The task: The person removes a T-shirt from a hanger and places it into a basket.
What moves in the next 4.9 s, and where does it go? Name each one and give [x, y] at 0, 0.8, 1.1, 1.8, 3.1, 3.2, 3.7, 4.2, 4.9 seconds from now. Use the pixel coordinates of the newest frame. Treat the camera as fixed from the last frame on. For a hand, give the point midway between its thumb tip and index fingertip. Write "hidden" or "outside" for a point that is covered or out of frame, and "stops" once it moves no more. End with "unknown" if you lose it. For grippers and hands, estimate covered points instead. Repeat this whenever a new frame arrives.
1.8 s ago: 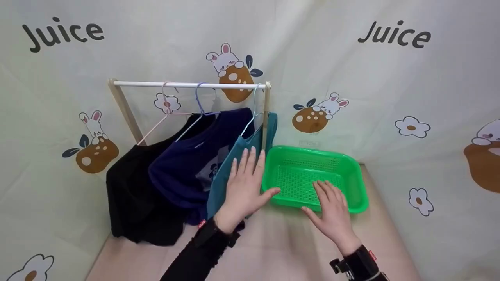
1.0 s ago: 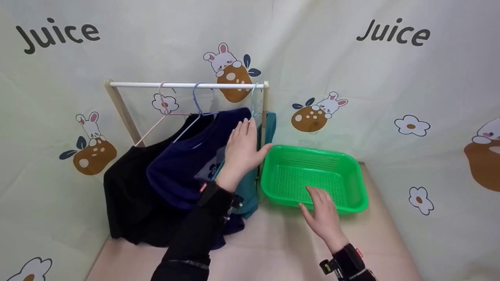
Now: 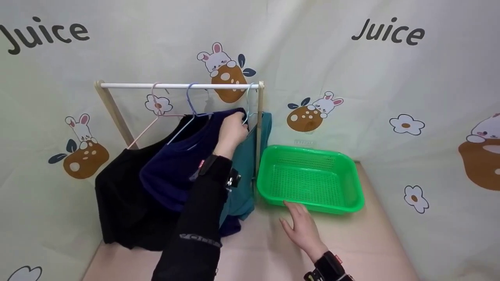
teal T-shirt: [245, 168] [233, 166] [232, 165] [224, 177] [223, 198] [223, 200] [224, 201] [223, 193] [228, 193]
light turquoise hanger: [248, 119] [225, 116] [221, 117] [214, 134] [205, 183] [206, 186] [209, 190] [208, 172] [218, 165]
left hand: [243, 123] [220, 118] [217, 117] [210, 133] [198, 187] [198, 190] [205, 190] [201, 173] [215, 165]
right hand: [280, 212] [275, 213] [277, 212] [283, 210] [282, 199] [280, 197] [278, 194] [284, 184] [294, 172]

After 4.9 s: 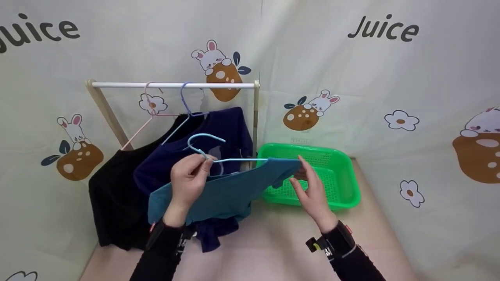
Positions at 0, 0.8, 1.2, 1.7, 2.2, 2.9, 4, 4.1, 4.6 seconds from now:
teal T-shirt: [223, 194] [237, 194] [245, 193] [250, 199] [253, 211] [250, 218] [248, 216] [248, 216] [245, 219]
light turquoise hanger: [212, 165] [215, 166] [212, 166] [219, 167] [243, 182] [254, 192] [279, 188] [286, 186] [303, 175]
left hand: [211, 165] [208, 166] [205, 167] [212, 168] [233, 180] [246, 187] [235, 187] [232, 186] [222, 181]
right hand: [291, 170] [315, 181] [328, 185] [323, 191] [310, 196] [297, 199] [326, 195] [332, 194] [346, 192]

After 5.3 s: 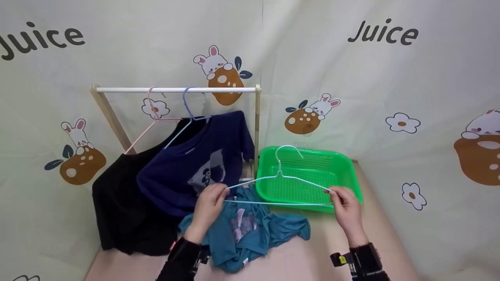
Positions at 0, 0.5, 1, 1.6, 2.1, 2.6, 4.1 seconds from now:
light turquoise hanger: [280, 187] [248, 170] [211, 156] [185, 146] [202, 132] [224, 125] [238, 127]
left hand: [225, 192] [196, 190] [166, 189] [148, 190] [159, 172] [177, 152] [195, 180]
right hand: [324, 194] [327, 188] [322, 193] [317, 197] [312, 200] [292, 212] [253, 239]

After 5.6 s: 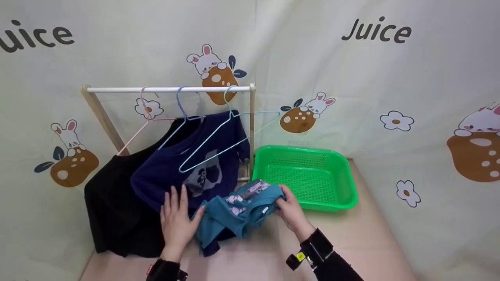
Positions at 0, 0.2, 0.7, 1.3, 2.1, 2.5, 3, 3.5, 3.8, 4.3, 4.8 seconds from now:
teal T-shirt: [238, 209] [246, 200] [290, 151] [319, 179] stops
right hand: [269, 194] [275, 180] [317, 137] [336, 163] [332, 185] [326, 190] [317, 196] [304, 200] [298, 204] [289, 210] [289, 210]

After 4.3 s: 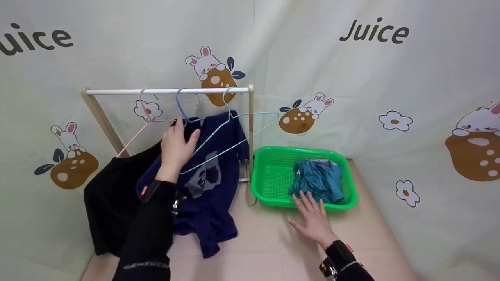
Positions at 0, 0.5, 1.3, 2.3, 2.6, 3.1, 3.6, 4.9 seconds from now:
navy printed T-shirt: [197, 173] [201, 167] [199, 187] [200, 206] [203, 207] [212, 207] [218, 208] [224, 212]
periwinkle blue hanger: [186, 123] [185, 120] [188, 153] [184, 190] [190, 199] [204, 206] [212, 204] [213, 195]
left hand: [185, 126] [178, 120] [182, 150] [178, 189] [183, 198] [202, 207] [208, 203] [208, 192]
right hand: [288, 210] [289, 210] [289, 210] [284, 211] [280, 211] [273, 209] [272, 200] [291, 197]

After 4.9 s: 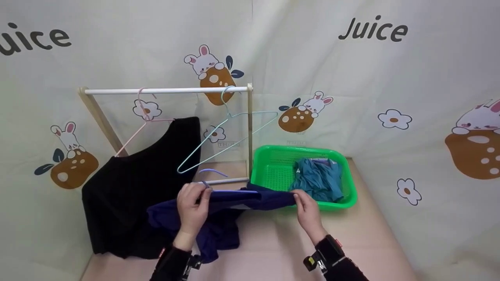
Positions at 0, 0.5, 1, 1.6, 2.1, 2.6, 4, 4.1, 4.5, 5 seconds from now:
navy printed T-shirt: [223, 211] [222, 210] [223, 214] [232, 219] [233, 220] [230, 220] [225, 224] stops
periwinkle blue hanger: [211, 194] [202, 190] [208, 190] [228, 197] [234, 199] [246, 193] [273, 185] [271, 186] [263, 190] [254, 190]
left hand: [207, 191] [195, 188] [202, 187] [223, 192] [229, 192] [217, 191] [196, 193] [199, 194] [207, 197] [198, 200]
right hand: [290, 196] [296, 196] [293, 200] [283, 195] [281, 203] [293, 199] [321, 195] [319, 195] [311, 196] [305, 192]

